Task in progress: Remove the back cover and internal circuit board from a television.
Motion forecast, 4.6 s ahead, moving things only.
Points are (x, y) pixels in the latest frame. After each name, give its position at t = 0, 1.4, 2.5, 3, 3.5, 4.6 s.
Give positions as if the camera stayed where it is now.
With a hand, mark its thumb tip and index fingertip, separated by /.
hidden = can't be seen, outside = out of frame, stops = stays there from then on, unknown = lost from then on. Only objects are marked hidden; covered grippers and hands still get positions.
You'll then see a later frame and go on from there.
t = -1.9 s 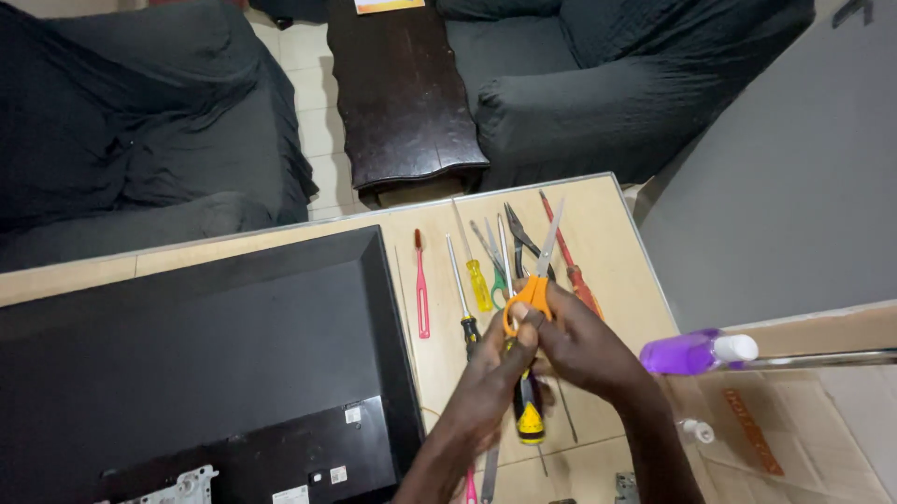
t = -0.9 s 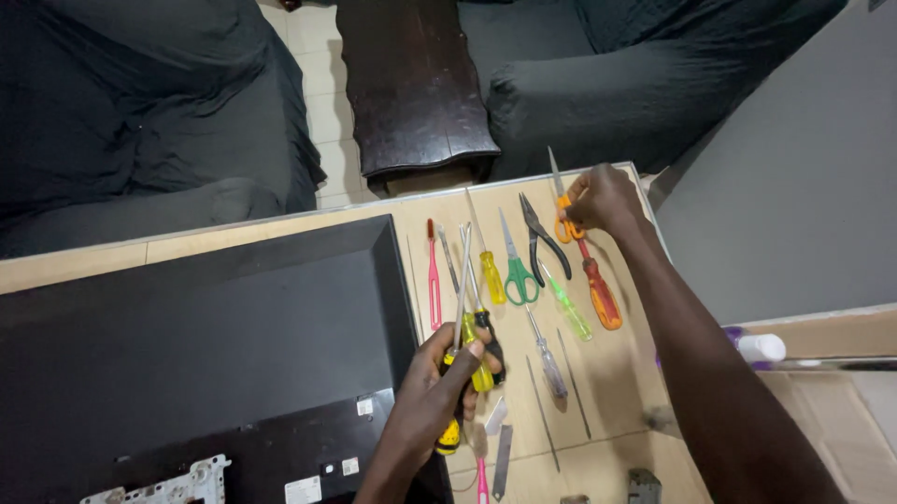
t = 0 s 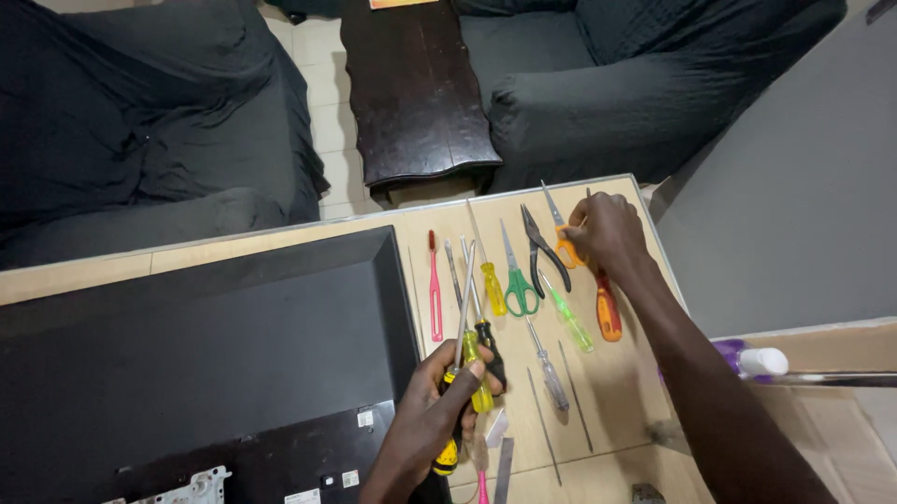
red and orange screwdriver: (604, 294) (616, 308) stops
yellow-handled screwdriver: (475, 364) (479, 394) (472, 409) (475, 415) (500, 404) (609, 377)
large black and yellow screwdriver: (450, 399) (451, 424) (443, 441) (441, 451) (466, 449) (441, 453)
left hand: (483, 358)/(494, 357) (488, 384)/(498, 379) (477, 398)/(490, 390) (479, 404)/(489, 400) (496, 409)/(511, 395) (468, 405)/(490, 386)
right hand: (569, 231)/(575, 234) (606, 326)/(621, 301) (539, 398)/(547, 375) (554, 389)/(565, 365) (489, 443)/(500, 391) (610, 407)/(617, 372)

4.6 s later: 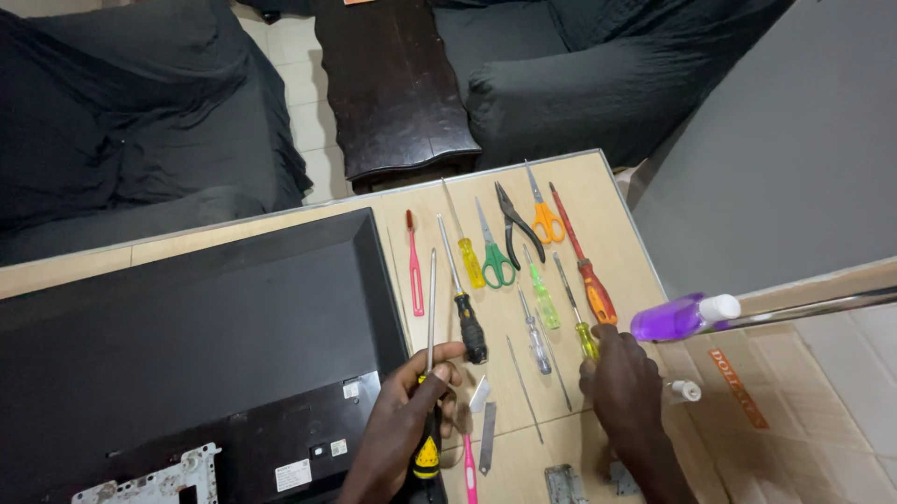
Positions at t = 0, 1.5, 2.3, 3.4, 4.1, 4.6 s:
large black and yellow screwdriver: (426, 413) (549, 443) (594, 438) (531, 413) stops
thin metal needle file: (524, 389) (524, 389) (516, 371) hidden outside outside
left hand: (450, 366)/(471, 350) (501, 464)/(489, 433) (538, 431)/(552, 414) (419, 467)/(424, 462) (453, 479)/(455, 476) (461, 486)/(462, 481)
right hand: (591, 370)/(596, 337) (542, 471)/(556, 456) (593, 468)/(600, 436) (525, 438)/(535, 424) (527, 441)/(537, 416) (534, 441)/(539, 422)

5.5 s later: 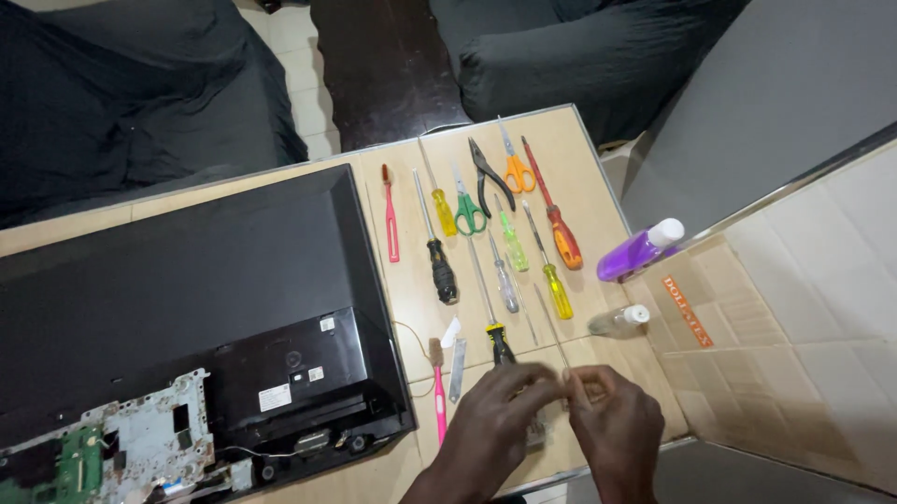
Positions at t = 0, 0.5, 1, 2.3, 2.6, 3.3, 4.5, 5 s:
thin metal needle file: (556, 340) (541, 323) (547, 318) stops
small clear plastic bottle: (615, 322) (615, 322) (615, 322) (567, 182) (581, 189) stops
pink and white toothbrush: (440, 403) (440, 403) (440, 403) (440, 403) (440, 403) (468, 393) (552, 165) (551, 169)
left hand: (526, 437)/(569, 392) (427, 439)/(454, 448) (444, 443)/(464, 444) (386, 458)/(404, 451) (436, 448)/(436, 451) (451, 428)/(461, 454) unknown
right hand: (566, 380)/(569, 382) (554, 353)/(558, 362) (599, 340)/(660, 309) (585, 207)/(568, 158) (536, 266)/(533, 246) (446, 361)/(452, 367) (538, 144)/(539, 121) (533, 143)/(527, 117)

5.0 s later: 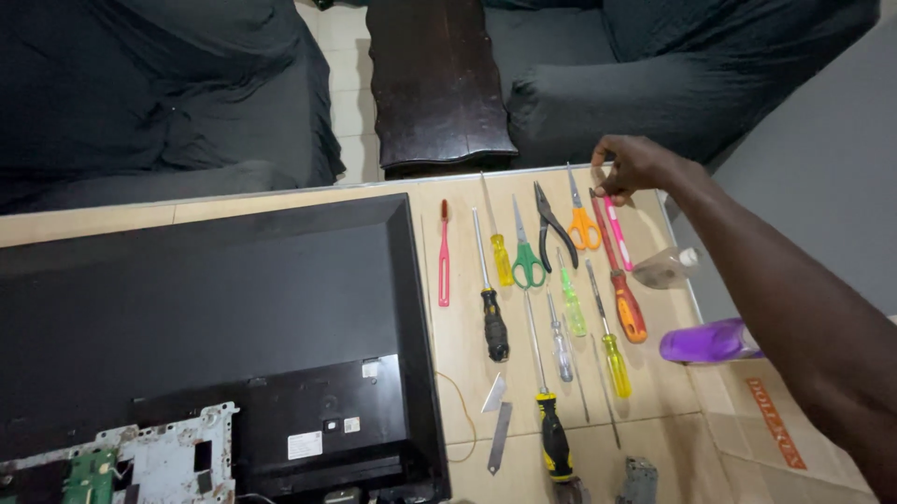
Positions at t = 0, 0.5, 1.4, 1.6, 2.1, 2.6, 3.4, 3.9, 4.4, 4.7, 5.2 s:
long grey cutter blade: (499, 437) (499, 422) (629, 441) (667, 446) (654, 425) (647, 422) stops
short silver blade piece: (493, 393) (493, 393) (493, 393) (493, 393) hidden hidden (657, 393) (658, 410) stops
thin curved yellowish wire: (467, 410) (467, 410) (467, 410) (467, 410) (467, 410) (467, 410) (453, 395) (450, 434) (446, 482) (452, 497) hidden
black flat-screen television: (207, 361) (207, 361) (207, 361) (207, 361) (207, 361) (207, 361) (207, 361) (207, 361) (207, 361) (166, 379) (167, 381)
right hand: (600, 195)/(596, 167) (617, 152)/(622, 111) (564, 491)/(566, 480) (654, 422)/(644, 411) (650, 415)/(644, 381) (567, 421)/(573, 390) (663, 393)/(661, 381) (670, 456)/(666, 443) outside/(447, 500) (454, 484)/(458, 460) (454, 487)/(459, 482)

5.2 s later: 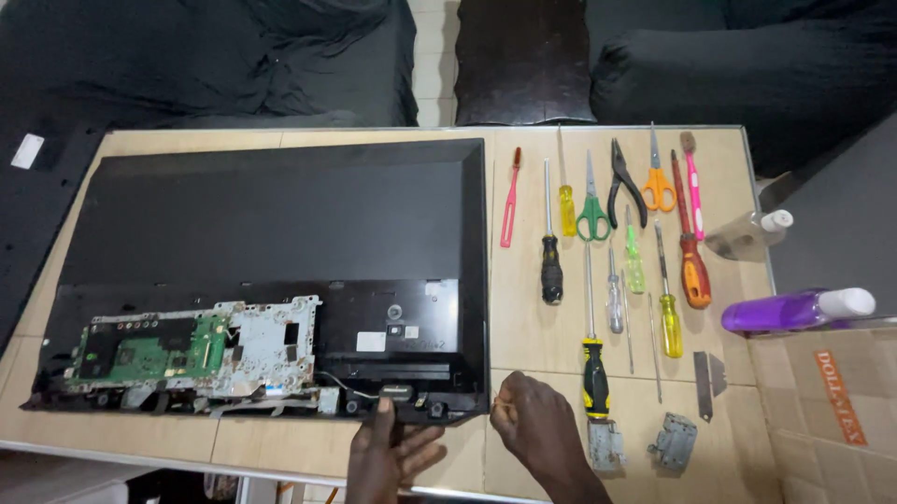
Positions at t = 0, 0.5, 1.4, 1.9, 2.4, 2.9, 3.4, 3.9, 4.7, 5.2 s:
small clear plastic bottle: (743, 235) (743, 235) (743, 235) (743, 235) (743, 235) (742, 219) (595, 273) (494, 357) (509, 351) (520, 341)
black flat-screen television: (273, 277) (272, 285) (296, 259) stops
small white bottle cap: (778, 220) (778, 220) (778, 220) (778, 220) (778, 220) (788, 204) (685, 256) (534, 331) (560, 413) (640, 397)
left hand: (382, 394)/(413, 404) (456, 408)/(481, 421) (487, 428)/(464, 393) (243, 285)/(257, 279) (174, 183)/(182, 158) (452, 215)/(466, 209) (588, 299)/(596, 244) (504, 361)/(534, 374) (509, 367)/(515, 370) (514, 354)/(524, 337)
right hand: (501, 409)/(507, 405) (504, 409)/(508, 407) (512, 389)/(494, 394) (508, 303)/(503, 293) (671, 273)/(667, 268) (776, 216)/(782, 193) (601, 253)/(616, 271) (547, 350)/(534, 347) (563, 424)/(551, 403) (624, 408)/(628, 378)

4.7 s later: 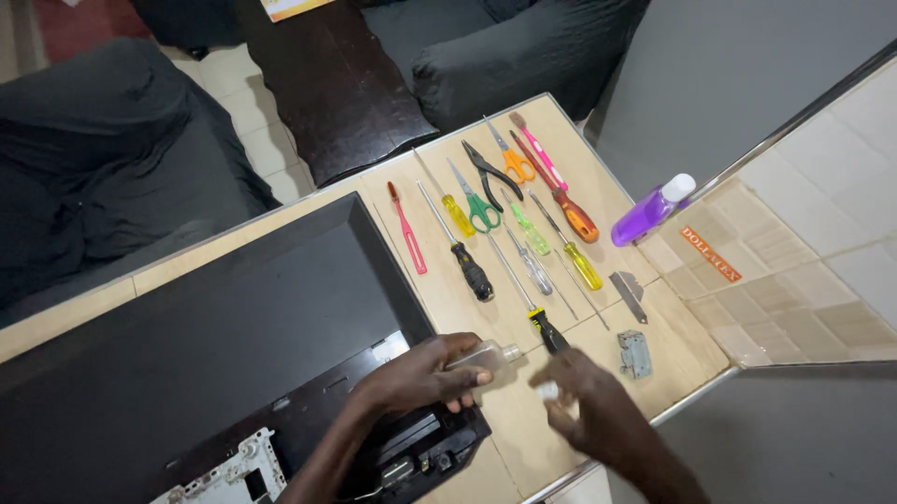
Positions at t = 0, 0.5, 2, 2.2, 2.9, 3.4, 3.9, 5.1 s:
small clear plastic bottle: (479, 364) (483, 349) (480, 351) (485, 346) (467, 340) (429, 343) (390, 369) (598, 146)
small white bottle cap: (548, 391) (597, 338) stops
left hand: (488, 378)/(493, 377) (484, 364)/(484, 344) (480, 358)/(478, 330) (486, 350)/(486, 330) (475, 358)/(461, 326) (429, 362)/(418, 321) (387, 393)/(381, 347) (451, 377)/(442, 341)
right hand: (555, 398)/(537, 387) (591, 354)/(580, 328) (496, 336)/(490, 337) (492, 338)/(483, 332) (499, 335)/(482, 331) (502, 353)/(496, 353) (510, 359)/(491, 343) (598, 154)/(605, 123)

